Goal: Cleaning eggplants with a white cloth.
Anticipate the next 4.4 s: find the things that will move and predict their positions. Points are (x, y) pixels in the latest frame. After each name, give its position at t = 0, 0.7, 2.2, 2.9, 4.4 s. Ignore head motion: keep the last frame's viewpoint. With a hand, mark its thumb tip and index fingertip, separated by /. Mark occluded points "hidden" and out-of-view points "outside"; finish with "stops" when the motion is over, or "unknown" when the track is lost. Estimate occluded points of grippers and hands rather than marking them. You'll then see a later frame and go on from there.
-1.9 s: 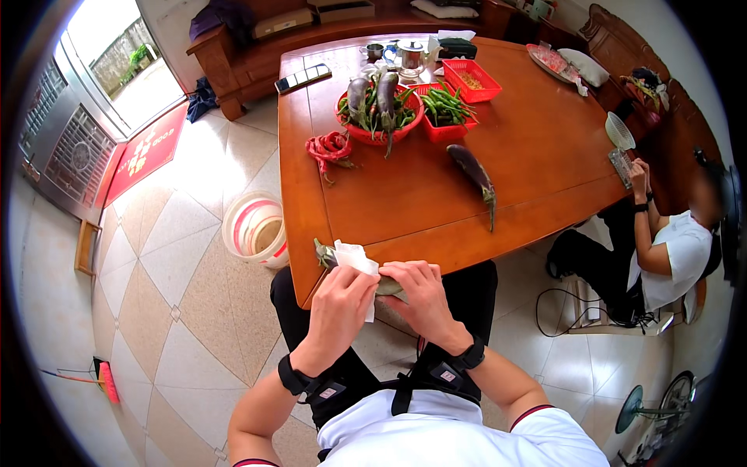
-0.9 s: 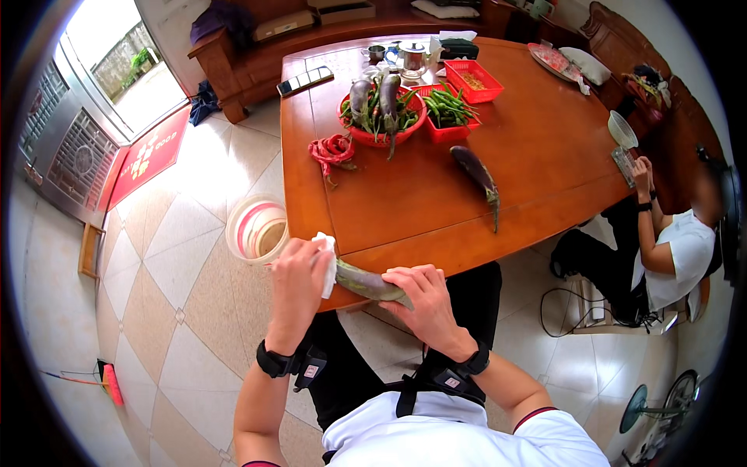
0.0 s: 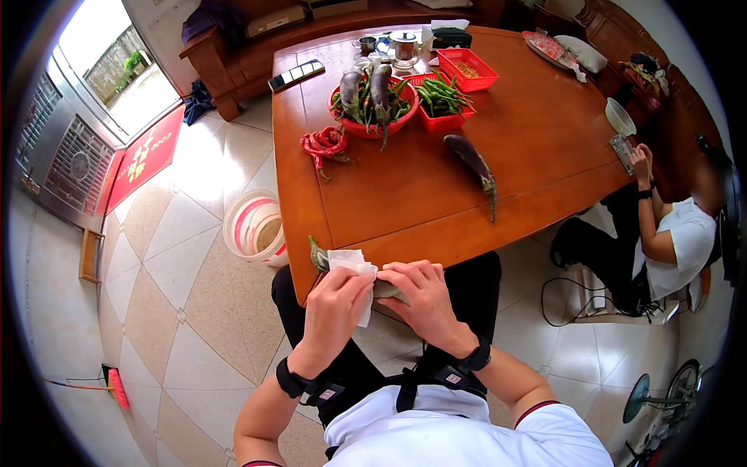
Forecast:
pale green-purple eggplant: (376, 286) (374, 281) (365, 266) (360, 268) (374, 264)
white cloth: (353, 266) (342, 255) (297, 226) (328, 236) (352, 242)
left hand: (362, 279)/(364, 270) (353, 265)/(352, 259) (287, 219)/(287, 208) (318, 214)/(317, 213) (350, 248)/(354, 233)
right hand: (383, 299)/(381, 270) (382, 299)/(388, 266) (392, 292)/(387, 266) (392, 293)/(382, 269) (393, 281)/(397, 250)

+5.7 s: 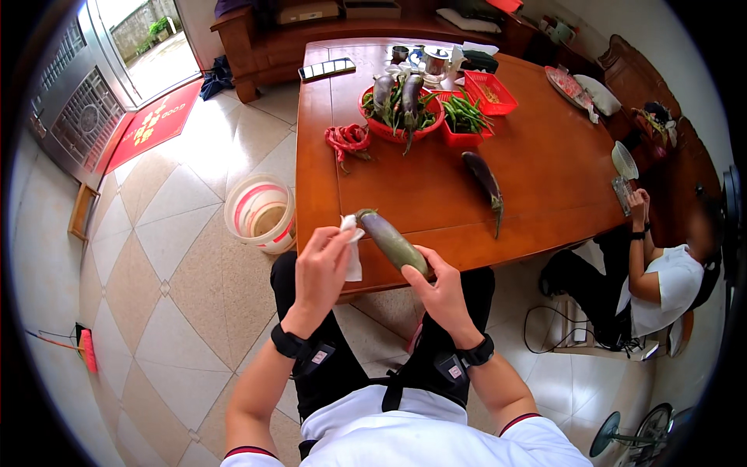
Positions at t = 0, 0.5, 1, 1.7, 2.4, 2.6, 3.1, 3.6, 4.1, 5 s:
pale green-purple eggplant: (392, 243) (389, 256) (395, 260) (389, 248) (383, 213) (383, 213) (370, 225) (373, 224) (391, 225) (377, 229)
white cloth: (353, 243) (353, 230) (382, 246) (353, 234) (394, 262) (404, 253) (382, 214) (389, 214) (437, 228) (389, 218)
left hand: (348, 244)/(352, 227) (352, 230)/(358, 216) (375, 253)/(382, 238) (354, 238)/(355, 223) (387, 256)/(386, 251) (384, 248)/(384, 239) (364, 232)/(363, 210) (364, 236)/(364, 213) stops
right hand: (402, 269)/(407, 243) (412, 268)/(397, 263) (417, 261)/(396, 276) (421, 252)/(401, 274) (399, 264)/(411, 232) (410, 253)/(410, 231) (387, 224)/(379, 209) (397, 225)/(390, 208) (438, 218)/(433, 207) (396, 217)/(394, 204)

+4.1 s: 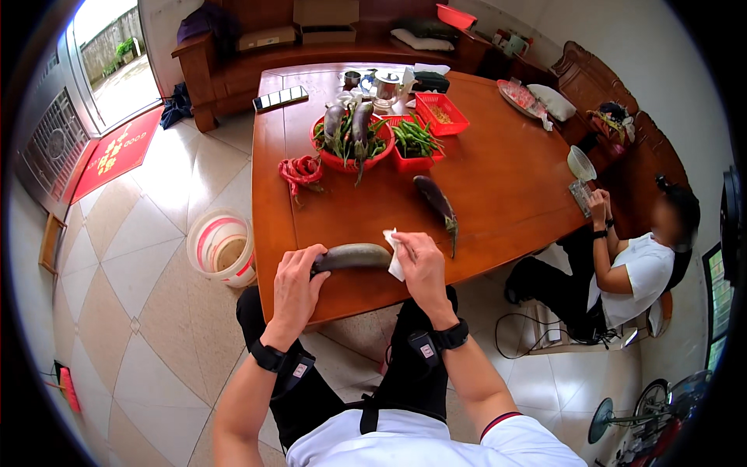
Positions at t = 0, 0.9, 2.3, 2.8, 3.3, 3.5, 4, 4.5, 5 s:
pale green-purple eggplant: (348, 256) (335, 261) (358, 286) (357, 294) (342, 303) (361, 298) (335, 289) (350, 279) (345, 293)
white cloth: (394, 253) (346, 248) (402, 269) (383, 278) (348, 286) (388, 270) (328, 263) (372, 247) (354, 264)
left hand: (324, 270)/(322, 247) (323, 271)/(320, 248) (328, 298)/(328, 279) (333, 306)/(331, 289) (334, 312)/(329, 291) (333, 314)/(334, 287) (326, 305)/(323, 278) (326, 302)/(317, 275) (326, 309)/(322, 286)
right hand: (394, 243)/(389, 233) (353, 246)/(350, 234) (407, 262)/(404, 254) (385, 266)/(381, 262) (356, 292)/(355, 283) (396, 263)/(394, 261) (335, 273)/(337, 262) (382, 250)/(375, 238) (365, 278)/(359, 266)

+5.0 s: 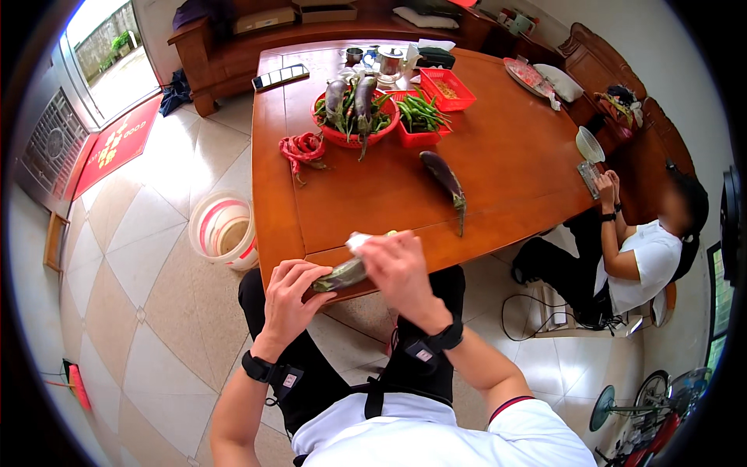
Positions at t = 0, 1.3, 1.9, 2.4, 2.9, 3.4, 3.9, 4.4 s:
pale green-purple eggplant: (348, 273) (347, 264) (345, 264) (365, 248) (356, 261) (357, 257) (329, 162) (342, 87)
white cloth: (357, 243) (360, 233) (350, 241) (320, 260) (372, 227) (394, 225) (389, 230) (386, 234)
left hand: (328, 290)/(324, 266) (325, 288)/(326, 271) (324, 291)/(332, 276) (320, 292)/(332, 277) (331, 296)/(332, 285) (321, 284)/(323, 270) (294, 182)/(291, 164) (321, 88)/(316, 92)
right hand: (368, 257)/(362, 244) (370, 248)/(361, 230) (362, 258)/(353, 238) (336, 274)/(325, 255) (383, 237)/(378, 220) (404, 227)/(399, 216) (400, 236)/(398, 225) (396, 240)/(394, 230)

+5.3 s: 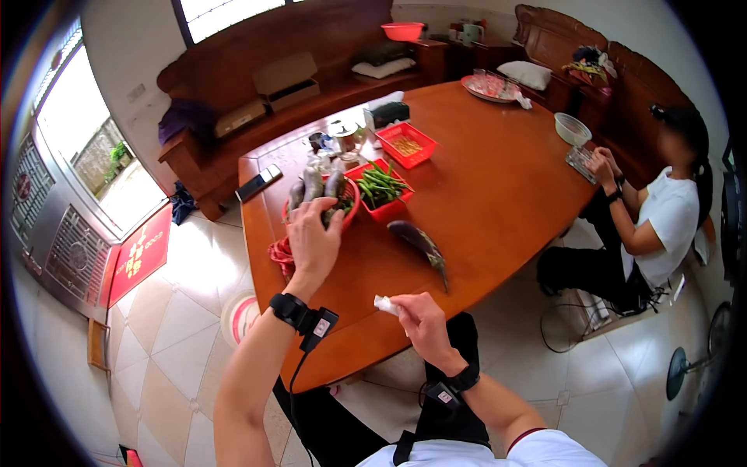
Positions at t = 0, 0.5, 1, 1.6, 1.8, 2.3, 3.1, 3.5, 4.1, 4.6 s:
dark purple eggplant: (420, 242) (409, 237) (373, 298) (347, 351) (353, 340) (349, 345) (352, 344) (353, 341) (354, 339) (351, 352)
white cloth: (385, 305) (457, 295) (444, 299) (344, 331) (362, 297) (347, 315) (348, 305) (355, 304) (365, 297) (362, 326)
left hand: (342, 211)/(331, 197) (446, 257)/(416, 218) (362, 327)/(361, 305) (332, 366)/(332, 347) (333, 369)/(335, 348) (336, 369)/(335, 348) (340, 373)/(338, 352) (341, 372)/(339, 350) (344, 370)/(338, 349) (344, 373)/(349, 357)
right hand: (402, 308)/(397, 297) (469, 295)/(466, 288) (453, 296)/(450, 287) (356, 325)/(348, 317) (370, 290)/(364, 282) (364, 309)/(354, 298) (362, 310)/(356, 301) (372, 302)/(360, 294) (379, 298)/(369, 288) (378, 324)/(364, 311)

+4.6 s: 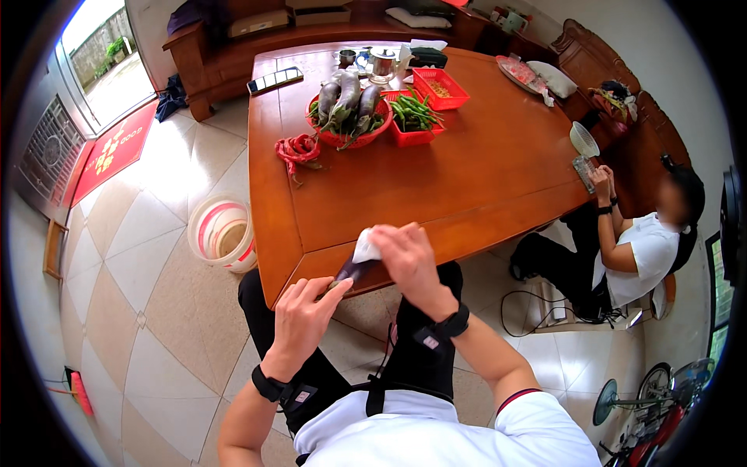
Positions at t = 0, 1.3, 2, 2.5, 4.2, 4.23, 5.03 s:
dark purple eggplant: (353, 271) (352, 270) (358, 267) (320, 260) (346, 259) (346, 259) (346, 271)
white cloth: (365, 246) (364, 246) (387, 250) (333, 246) (386, 228) (376, 229) (351, 220)
left hand: (334, 296)/(346, 277) (338, 292)/(331, 272) (341, 290)/(335, 266) (312, 273)/(310, 250) unknown
right hand: (382, 249)/(373, 230) (378, 249)/(379, 230) (394, 240)/(390, 231) (351, 248)/(340, 231) (389, 222)/(387, 216) (384, 223)/(381, 216) (366, 224)/(365, 205)

